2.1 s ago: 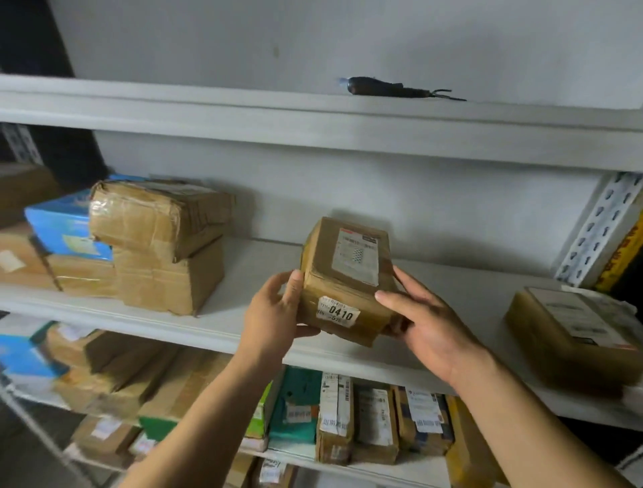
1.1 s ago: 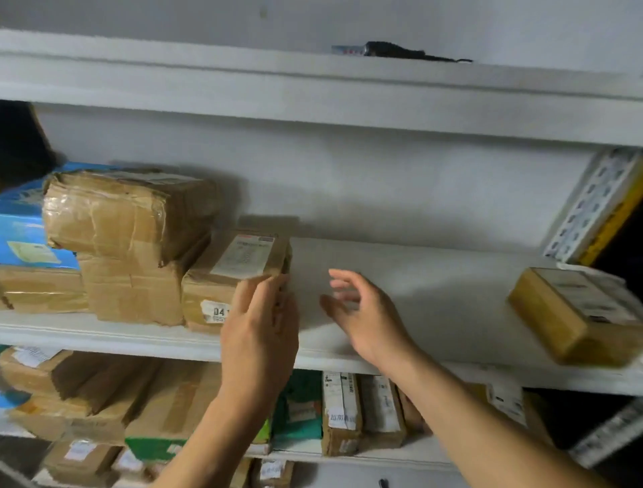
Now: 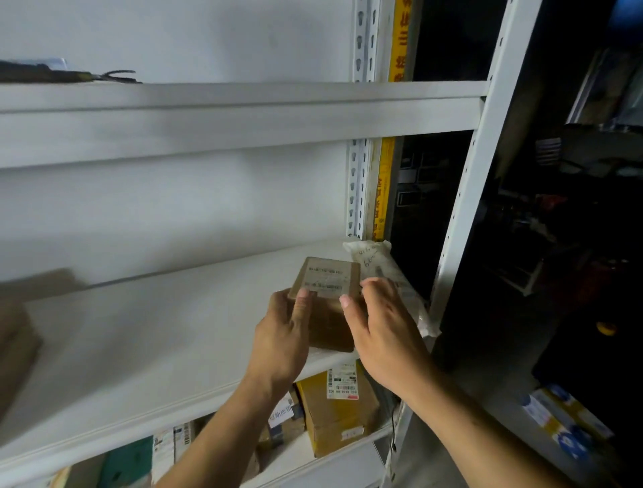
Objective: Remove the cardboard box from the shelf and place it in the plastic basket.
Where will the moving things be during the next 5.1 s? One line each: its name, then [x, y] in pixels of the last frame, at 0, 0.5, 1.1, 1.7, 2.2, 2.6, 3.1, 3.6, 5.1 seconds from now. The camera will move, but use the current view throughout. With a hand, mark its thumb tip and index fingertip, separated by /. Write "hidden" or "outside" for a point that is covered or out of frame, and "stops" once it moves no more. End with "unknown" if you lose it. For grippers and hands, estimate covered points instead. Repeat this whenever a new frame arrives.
small tape-wrapped cardboard box: [327, 300] [267, 299] [201, 295] [65, 326] outside outside stops
white plastic mailer parcel: [392, 280] [392, 280] [392, 280] [392, 280] [392, 280] [392, 280] [392, 280] [376, 284] [113, 332]
left hand: [304, 287]/[303, 293] [202, 334]/[200, 307] [113, 356]/[112, 317] outside outside outside [275, 324]/[266, 304] [369, 298]/[363, 302] [91, 338]/[87, 328]
right hand: [343, 298]/[354, 295] [289, 302]/[281, 273] [191, 329]/[186, 313] [15, 312]/[14, 316] outside [44, 381]/[45, 348] [333, 300]/[350, 284] [367, 324]/[391, 305] [125, 373]/[135, 332]

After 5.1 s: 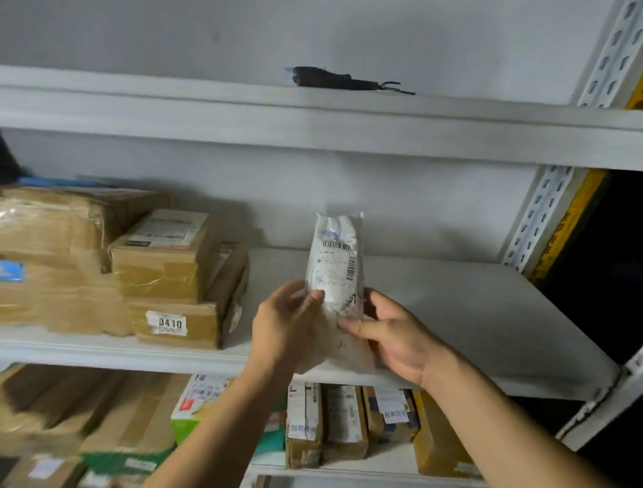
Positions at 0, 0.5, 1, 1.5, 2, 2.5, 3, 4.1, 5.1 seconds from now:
white plastic mailer parcel: [335, 290] [265, 302] [262, 301] [256, 306] [256, 306] hidden hidden hidden hidden
cardboard box with yellow tape: [442, 443] [442, 443] [442, 443] [442, 443] [442, 443] [460, 418] [458, 433] outside outside
left hand: [318, 290]/[318, 281] [250, 331]/[251, 329] [239, 337]/[239, 328] [299, 394]/[296, 375] outside/[420, 450] [457, 449]/[433, 425] [445, 446]/[421, 429] outside outside
right hand: [341, 325]/[339, 295] [261, 307]/[269, 296] [262, 317]/[274, 300] [344, 389]/[341, 359] outside/[474, 483] [477, 446]/[511, 429] [481, 446]/[502, 461] outside outside

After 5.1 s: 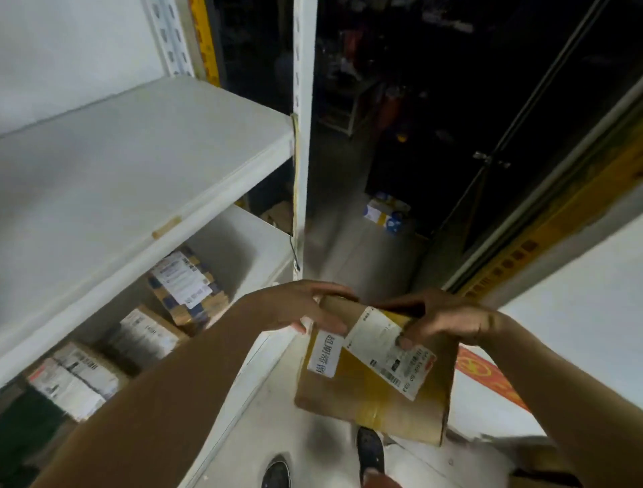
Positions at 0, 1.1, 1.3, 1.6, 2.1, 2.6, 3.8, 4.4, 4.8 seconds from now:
cardboard box with yellow tape: [377, 368] outside outside outside outside outside outside outside outside
left hand: [351, 325]/[358, 294] outside outside outside outside outside outside outside outside
right hand: [400, 344]/[376, 314] outside outside outside outside outside outside outside outside

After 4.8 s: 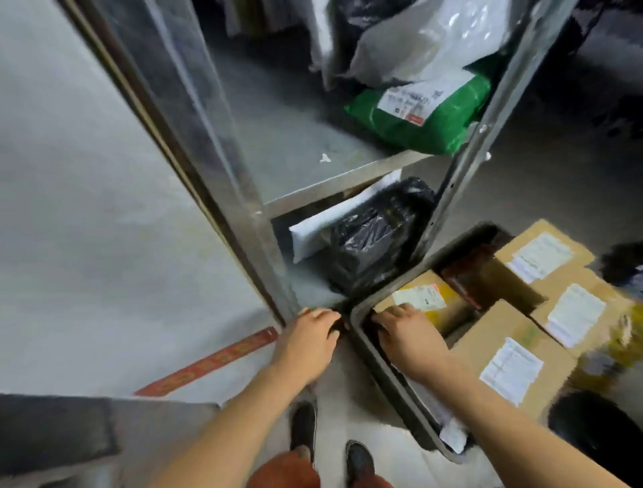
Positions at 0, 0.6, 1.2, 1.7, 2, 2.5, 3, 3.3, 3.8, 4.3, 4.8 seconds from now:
blue checkered cardboard box: hidden outside outside outside outside outside outside outside [252, 455] [397, 350] [444, 288]
left hand: [336, 325]/[337, 308] outside outside outside outside outside outside outside outside/[213, 453] [346, 347]/[369, 330] [403, 290]/[424, 280]
right hand: [384, 335]/[379, 331] outside outside outside outside outside outside outside outside/[286, 479] [387, 409]/[412, 381] [435, 328]/[452, 307]

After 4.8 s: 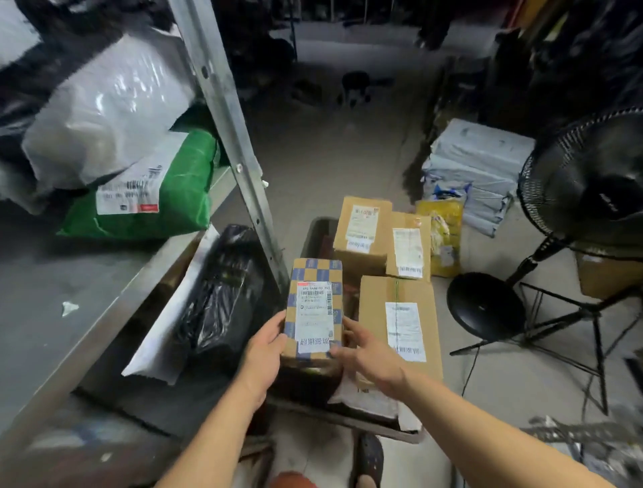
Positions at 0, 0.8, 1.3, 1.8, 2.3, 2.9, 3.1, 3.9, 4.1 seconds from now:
blue checkered cardboard box: [314, 309] [311, 296] [312, 297] [312, 297] hidden hidden hidden hidden hidden
left hand: [285, 340]/[294, 317] [279, 313]/[286, 298] [291, 315]/[291, 299] outside unknown
right hand: [331, 354]/[331, 322] [315, 331]/[327, 304] [341, 299]/[330, 284] [241, 472]/[222, 474] outside unknown

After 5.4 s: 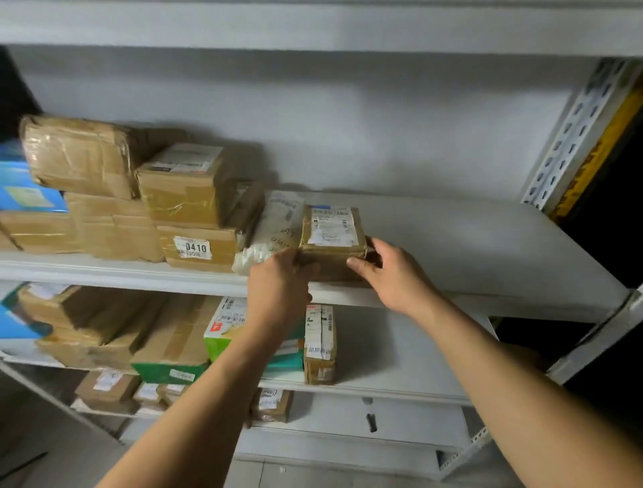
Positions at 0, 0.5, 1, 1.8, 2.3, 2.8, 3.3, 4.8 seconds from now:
narrow cardboard box with white labels: [320, 342] [320, 342] [319, 339] [337, 362] [398, 384] [505, 456] outside hidden
left hand: [312, 262]/[309, 262] [299, 284]/[291, 266] [317, 374]/[307, 357] [327, 361]/[320, 367] [394, 375]/[387, 368] [513, 434]/[514, 433] outside unknown
right hand: [349, 258]/[351, 241] [361, 279]/[366, 256] [332, 366]/[334, 351] [327, 401]/[346, 373] [411, 381]/[415, 365] [537, 465]/[543, 455] outside unknown

